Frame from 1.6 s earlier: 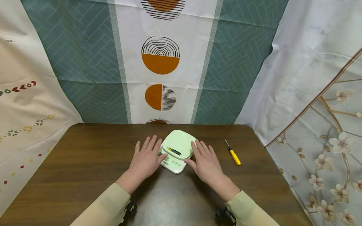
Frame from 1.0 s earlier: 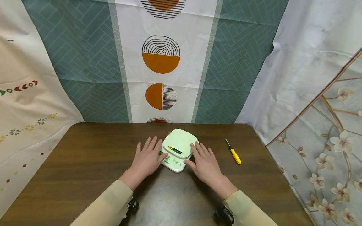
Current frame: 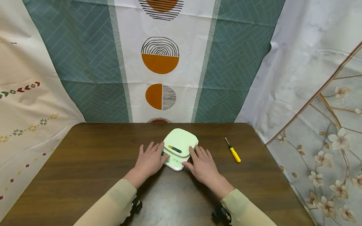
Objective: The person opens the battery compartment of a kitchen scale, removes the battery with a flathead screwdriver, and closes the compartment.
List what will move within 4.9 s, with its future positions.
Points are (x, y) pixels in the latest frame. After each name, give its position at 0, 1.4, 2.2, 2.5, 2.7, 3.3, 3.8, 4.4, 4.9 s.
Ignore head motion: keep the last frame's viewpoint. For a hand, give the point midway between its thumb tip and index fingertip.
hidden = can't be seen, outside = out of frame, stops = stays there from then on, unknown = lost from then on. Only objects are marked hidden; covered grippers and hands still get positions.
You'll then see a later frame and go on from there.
left hand: (164, 150) (164, 152) (165, 154) (164, 156) (165, 157) (166, 163) (165, 163) (164, 153) (167, 154)

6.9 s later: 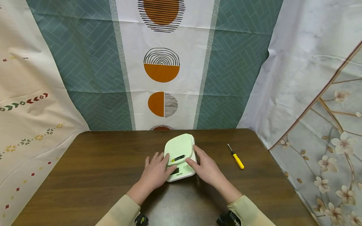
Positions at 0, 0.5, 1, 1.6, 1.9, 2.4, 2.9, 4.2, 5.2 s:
pale green kitchen scale: (180, 158) (178, 157) (175, 157) (172, 157) (172, 157) (174, 158) (175, 162) (176, 156) (179, 148)
left hand: (170, 161) (172, 158) (172, 153) (170, 148) (171, 149) (175, 158) (167, 156) (160, 148) (162, 140)
right hand: (189, 152) (186, 149) (184, 146) (180, 145) (179, 145) (184, 144) (187, 148) (190, 145) (194, 138)

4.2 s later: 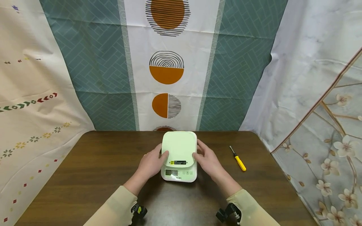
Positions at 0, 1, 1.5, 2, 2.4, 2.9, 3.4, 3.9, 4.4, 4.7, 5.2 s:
pale green kitchen scale: (179, 156) (182, 148) (182, 142) (181, 147) (181, 150) (181, 154) (182, 157) stops
small white battery cover: hidden hidden hidden hidden hidden (175, 152) (175, 158) (175, 158) (176, 160) stops
left hand: (163, 148) (165, 140) (166, 139) (167, 147) (169, 156) (168, 162) (168, 167) (169, 170) (169, 173) (170, 175) (173, 178)
right hand: (193, 146) (197, 139) (197, 138) (196, 144) (196, 148) (195, 153) (194, 156) (192, 162) (194, 162) (195, 161) (197, 159)

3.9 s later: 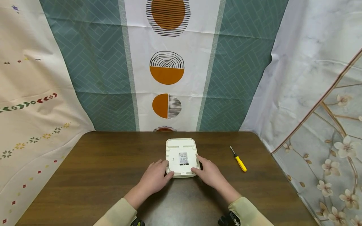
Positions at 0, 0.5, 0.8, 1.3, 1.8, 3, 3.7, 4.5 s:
small white battery cover: (175, 159) (176, 160) (176, 161) (177, 162) (179, 163) (179, 162) (182, 162) (182, 163)
left hand: (169, 171) (170, 174) (170, 175) (173, 178) (172, 167) (165, 150) (163, 155) (162, 160)
right hand: (192, 162) (195, 162) (195, 162) (197, 160) (197, 160) (192, 176) (194, 169) (193, 162)

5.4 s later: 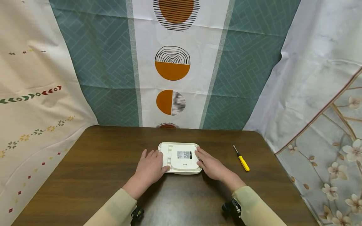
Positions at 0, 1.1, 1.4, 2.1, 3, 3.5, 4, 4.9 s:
left hand: (162, 163) (168, 157) stops
right hand: (195, 158) (191, 158) (186, 161) (182, 163) (183, 160) stops

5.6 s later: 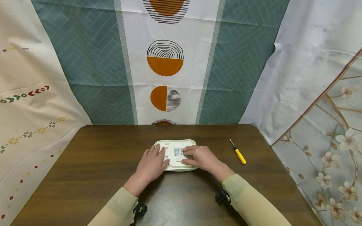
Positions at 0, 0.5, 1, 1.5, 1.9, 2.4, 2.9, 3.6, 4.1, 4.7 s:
small white battery cover: (181, 159) (181, 158) (182, 159) (182, 156) (182, 155) (183, 152) (192, 146) (208, 141) (215, 139) (213, 142)
right hand: (181, 159) (181, 159) (183, 158) (183, 158) (184, 157) (185, 152) (195, 147) (211, 142) (217, 140) (215, 145)

